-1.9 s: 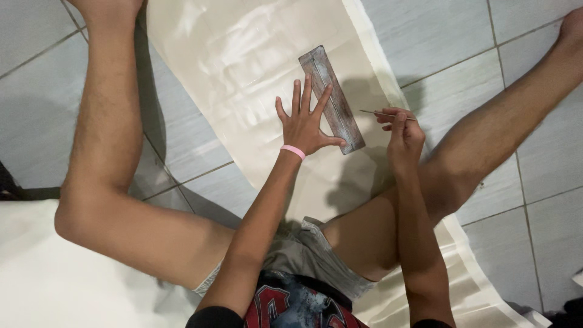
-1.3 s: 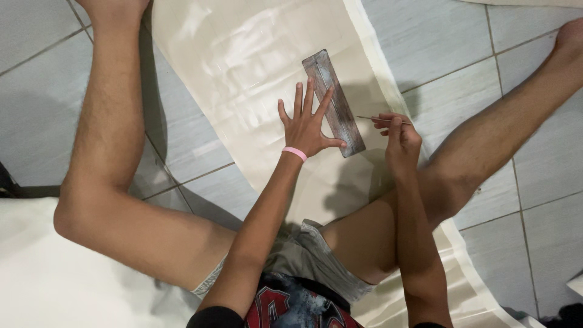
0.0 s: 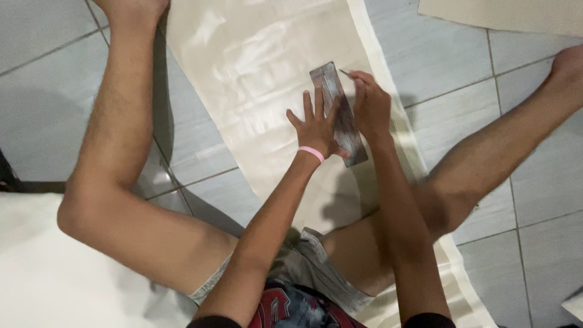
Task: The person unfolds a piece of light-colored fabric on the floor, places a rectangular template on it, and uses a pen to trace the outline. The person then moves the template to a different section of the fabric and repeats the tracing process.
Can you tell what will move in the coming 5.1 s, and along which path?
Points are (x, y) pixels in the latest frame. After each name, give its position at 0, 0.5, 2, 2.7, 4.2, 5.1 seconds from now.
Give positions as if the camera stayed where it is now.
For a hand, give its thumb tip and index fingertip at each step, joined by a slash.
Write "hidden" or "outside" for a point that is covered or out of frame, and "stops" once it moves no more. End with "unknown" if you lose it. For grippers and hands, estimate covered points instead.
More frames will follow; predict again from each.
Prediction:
rectangular grey-brown template: (339, 114) (339, 116) (340, 113) (340, 113) (362, 103) (362, 105)
thin metal pen: (353, 78) (379, 175) (383, 140) (389, 131) (409, 142) (403, 122)
left hand: (348, 159)/(339, 97) (348, 161)/(338, 97) (306, 107)/(283, 95) (331, 124)/(310, 84) (367, 145)/(355, 92) (368, 144)/(355, 80)
right hand: (359, 78)/(353, 74) (377, 179)/(370, 169) (392, 140)/(384, 136) (402, 132)/(393, 129) (420, 138)/(409, 137) (414, 125)/(406, 119)

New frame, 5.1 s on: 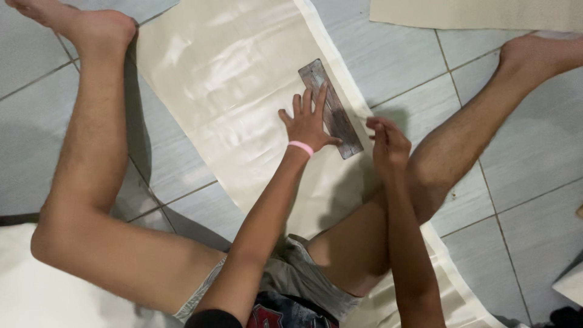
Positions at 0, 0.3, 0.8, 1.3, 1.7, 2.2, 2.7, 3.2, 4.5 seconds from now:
rectangular grey-brown template: (331, 109) (329, 108) (331, 108) (331, 108) (333, 109) (333, 110) (331, 113) (265, 162) (317, 123)
thin metal pen: (370, 121) (340, 67) (373, 164) (376, 136) (325, 85) (358, 153) (374, 145) (401, 130) (397, 105)
left hand: (342, 146)/(321, 87) (339, 145)/(317, 81) (340, 148)/(318, 83) (336, 147)/(316, 84) (336, 147)/(309, 91) (336, 148)/(310, 89) (328, 152)/(331, 98) (279, 183)/(262, 146) (284, 154)/(278, 139)
right hand: (380, 122)/(372, 118) (347, 66)/(340, 63) (379, 174)/(368, 162) (382, 142)/(374, 135) (331, 92)/(326, 88) (364, 155)/(356, 152) (382, 147)/(377, 143) (408, 132)/(400, 129) (394, 107)/(390, 101)

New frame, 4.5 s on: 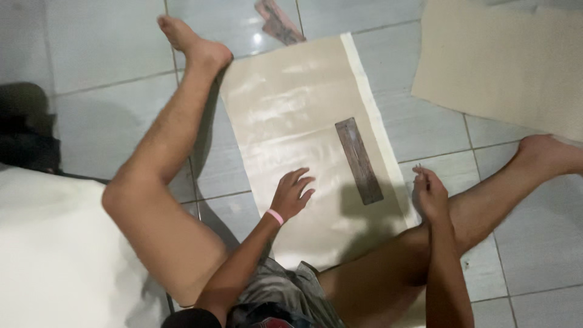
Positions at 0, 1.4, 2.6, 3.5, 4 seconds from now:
thin metal pen: (422, 173) hidden hidden hidden outside
left hand: (316, 188)/(314, 174) (341, 207)/(283, 60) outside outside outside
right hand: (419, 174)/(416, 168) (341, 99)/(347, 95) (363, 17)/(364, 16) outside outside

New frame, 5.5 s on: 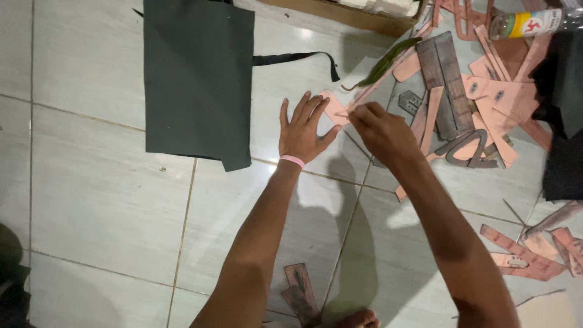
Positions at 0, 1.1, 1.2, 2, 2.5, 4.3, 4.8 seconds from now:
thin metal pen: (348, 113) (355, 113) (362, 121) (392, 140) stops
pink T-shaped template: (350, 108) (351, 107) (351, 107) (353, 107) (354, 103) (352, 122) (354, 119)
long green pod-shaped strip: (386, 62) (386, 62) (386, 62) (386, 62) (386, 62) (386, 62) (378, 82)
left hand: (339, 128)/(327, 99) (336, 129)/(326, 100) (336, 129)/(326, 100) (335, 130)/(324, 102) (334, 133)/(324, 106) (331, 137)/(322, 110) (334, 132)/(323, 104)
right hand: (362, 125)/(357, 119) (365, 124)/(366, 118) (370, 131)/(370, 124) (408, 147)/(413, 144) (423, 7)/(433, 2) (428, 0)/outside (416, 62)/(437, 48)

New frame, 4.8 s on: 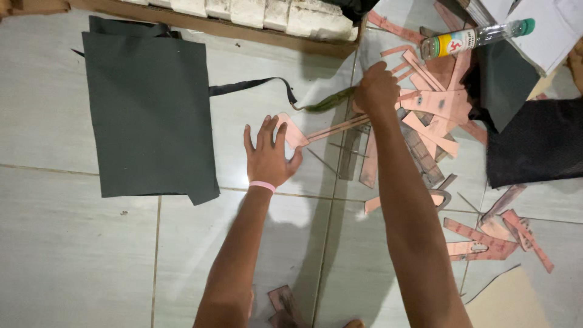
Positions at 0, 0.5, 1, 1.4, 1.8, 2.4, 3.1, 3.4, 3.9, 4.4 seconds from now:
thin metal pen: (349, 149) (349, 149) (349, 149) (349, 149) (349, 149) (349, 149) (351, 153) (329, 166) (286, 191) (286, 216)
thin metal pen: (322, 160) (322, 160) (322, 160) (322, 160) (318, 170) (338, 215) (458, 292) (461, 270) (469, 221) (294, 229)
thin metal pen: hidden hidden hidden hidden hidden (456, 312) (454, 293) (426, 283) (365, 262) (291, 237)
thin metal pen: (469, 203) (469, 203) (469, 203) (469, 203) (469, 203) (469, 203) (469, 203) (469, 203) (469, 203) (298, 217)
pink T-shaped template: (314, 137) (312, 136) (297, 137) (298, 138) (316, 140) stops
small grey slotted template: (349, 155) (349, 155) (349, 155) (349, 155) (349, 155) (349, 155) (349, 155) (331, 171) (323, 184) (323, 184)
left hand: (298, 150)/(283, 125) (297, 149)/(283, 125) (298, 149)/(283, 124) (297, 149)/(282, 125) (293, 150)/(280, 127) (283, 155)/(271, 136) (351, 165)/(359, 148) (327, 173)/(327, 162) (289, 212)/(284, 199) (279, 236)/(276, 226)
right hand: (363, 78)/(379, 64) (341, 110)/(342, 107) (305, 133)/(300, 132) (306, 136)/(304, 134) (322, 160)/(322, 149) (343, 218)/(343, 208) (449, 289)/(456, 287) (464, 216)/(480, 215) (460, 206)/(463, 195) (285, 218)/(274, 219)

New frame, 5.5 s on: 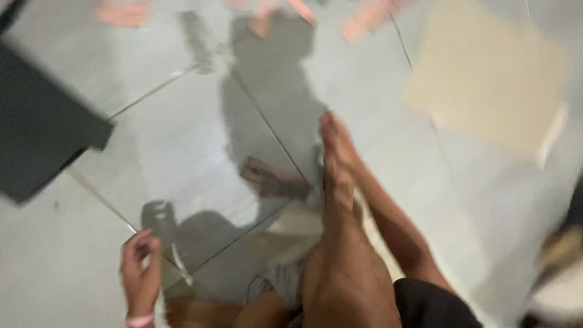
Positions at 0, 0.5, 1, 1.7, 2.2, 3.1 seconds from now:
long glossy cream fabric sheet: (291, 232) (291, 232) (370, 281) (356, 203) (356, 203) hidden
left hand: (155, 241)/(147, 233) (278, 242)/(275, 215) (267, 216)/(270, 214) (306, 207)/(306, 176) (160, 93)/(128, 70) (177, 103)/(142, 80)
right hand: (325, 111)/(316, 127) (331, 318)/(347, 326) (340, 202)/(417, 166) (252, 161)/(262, 144) (206, 39)/(219, 47) outside

